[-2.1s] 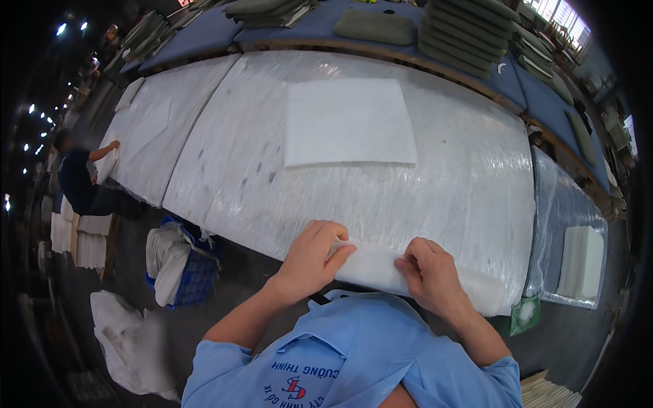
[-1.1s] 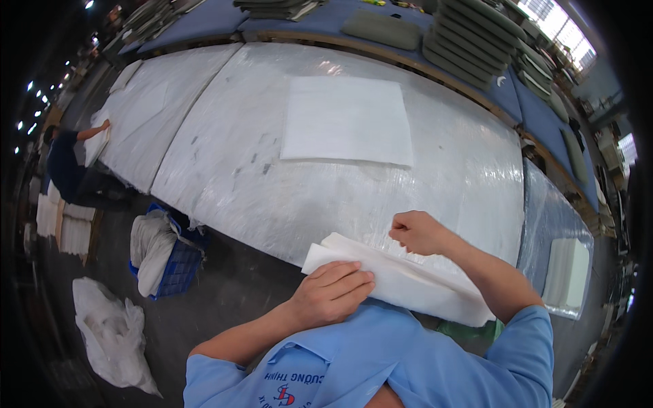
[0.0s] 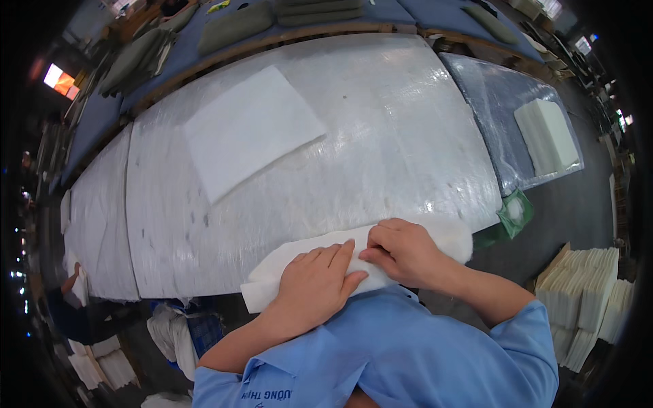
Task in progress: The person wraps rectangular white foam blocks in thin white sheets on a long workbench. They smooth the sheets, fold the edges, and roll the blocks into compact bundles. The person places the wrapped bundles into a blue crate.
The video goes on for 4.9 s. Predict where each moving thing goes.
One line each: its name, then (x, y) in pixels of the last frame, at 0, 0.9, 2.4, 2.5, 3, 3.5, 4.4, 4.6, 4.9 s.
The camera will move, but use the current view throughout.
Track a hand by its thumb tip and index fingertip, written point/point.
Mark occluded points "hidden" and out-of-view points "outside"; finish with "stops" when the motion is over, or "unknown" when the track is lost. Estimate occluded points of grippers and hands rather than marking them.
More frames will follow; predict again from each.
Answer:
white wrapped foam block: (359, 260) (361, 255) (377, 238) (374, 243) (409, 233) (347, 183) (332, 220) (327, 219) (329, 232)
left hand: (359, 273)/(349, 249) (343, 226)/(334, 233) (326, 214)/(324, 221) (326, 217)/(323, 216) (404, 257)/(404, 211) (313, 166)/(278, 143) (266, 238)/(242, 241) (290, 263)/(281, 265) (296, 283)/(295, 284)
right hand: (366, 257)/(376, 250) (359, 236)/(374, 230) (424, 218)/(408, 203) (416, 221)/(399, 215) (423, 165)/(407, 168) (413, 178)/(389, 187) (387, 208)/(400, 190) (373, 229)/(380, 201) (381, 230)/(378, 202)

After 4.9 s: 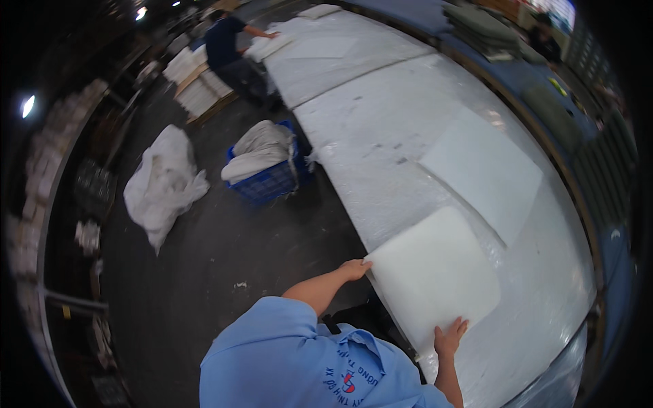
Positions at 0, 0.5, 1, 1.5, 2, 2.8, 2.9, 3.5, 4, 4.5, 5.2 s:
white wrapped foam block: (434, 280) (451, 266) stops
blue crate of fabric covers: (265, 163) (265, 163) (265, 163) (265, 163) (265, 163) (268, 163) (270, 163) (270, 163) (283, 163) (281, 158) (283, 155)
left hand: (377, 262)/(371, 261) (300, 283)/(292, 279) (232, 273)/(233, 277) (225, 261)/(231, 268) (219, 220)/(224, 231) (243, 198)/(248, 207) (244, 192)/(250, 199) (238, 174)/(246, 177) (246, 161)/(251, 166) (250, 157)/(251, 161) (254, 161)/(260, 169)
right hand: (439, 327)/(463, 316) (421, 284)/(419, 281) (277, 220)/(283, 202) (259, 171)/(264, 158) (264, 170)/(263, 162) (296, 146)/(303, 141) (301, 147)/(309, 142) (300, 172)/(307, 170) (294, 194)/(303, 192) (294, 195)/(303, 197) (288, 198)/(292, 198)

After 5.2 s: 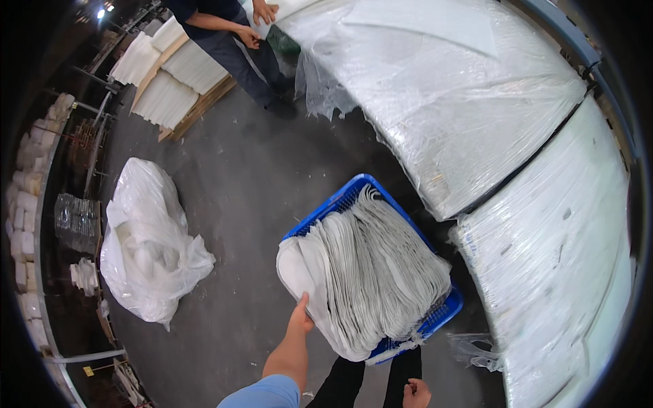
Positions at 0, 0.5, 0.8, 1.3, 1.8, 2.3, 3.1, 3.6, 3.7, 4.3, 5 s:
thin white padding sheet: (610, 306) (610, 306) (610, 306) (610, 306) (610, 306) (610, 306) (608, 306) (614, 290) stops
light grey fabric cover: (298, 275) (299, 280) (299, 291) outside hidden hidden hidden hidden hidden hidden hidden
left hand: (304, 285)/(314, 287) (311, 290)/(322, 284) (305, 292)/(312, 287) (305, 319)/(302, 316) (362, 359)/(363, 321) (470, 397)/(482, 375) outside outside/(543, 399) outside/(535, 399) outside/(532, 399) (549, 397)/(559, 378)
right hand: (408, 381)/(411, 375) (405, 388)/(407, 385) (408, 385)/(410, 381) (423, 380)/(425, 372) (462, 401)/(461, 395) outside (604, 313)/(601, 309) unknown

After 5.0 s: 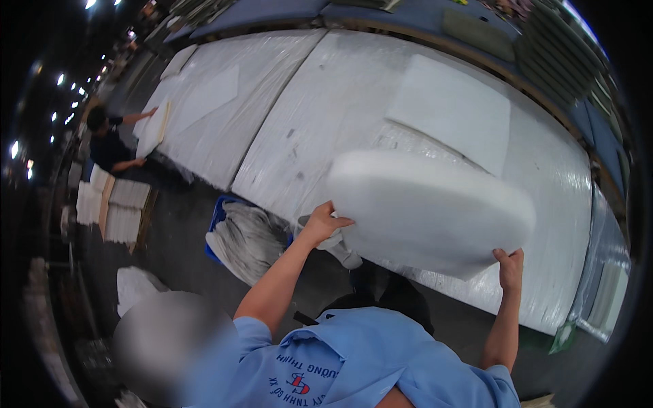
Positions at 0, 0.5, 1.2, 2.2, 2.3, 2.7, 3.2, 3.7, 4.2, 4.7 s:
light grey fabric cover: (337, 246) (288, 253) (249, 291) (272, 307) (275, 319) (273, 328) (246, 330) (286, 315) (311, 302) (334, 299)
left hand: (350, 220)/(349, 204) (266, 212)/(258, 202) (123, 317)/(93, 292) (301, 334)/(288, 318) (297, 333)/(289, 318) (245, 331)/(249, 321) (257, 321)/(260, 320) (338, 318)/(335, 313) (233, 319)/(224, 308) (261, 301)/(258, 292)
right hand: (493, 249)/(496, 236) (490, 216)/(486, 221) (348, 214)/(335, 218) (273, 328)/(267, 321) (275, 325)/(269, 318) (283, 283)/(278, 283) (273, 318)/(265, 309) (288, 287)/(283, 287) (276, 232)/(273, 232) (300, 254)/(297, 254)

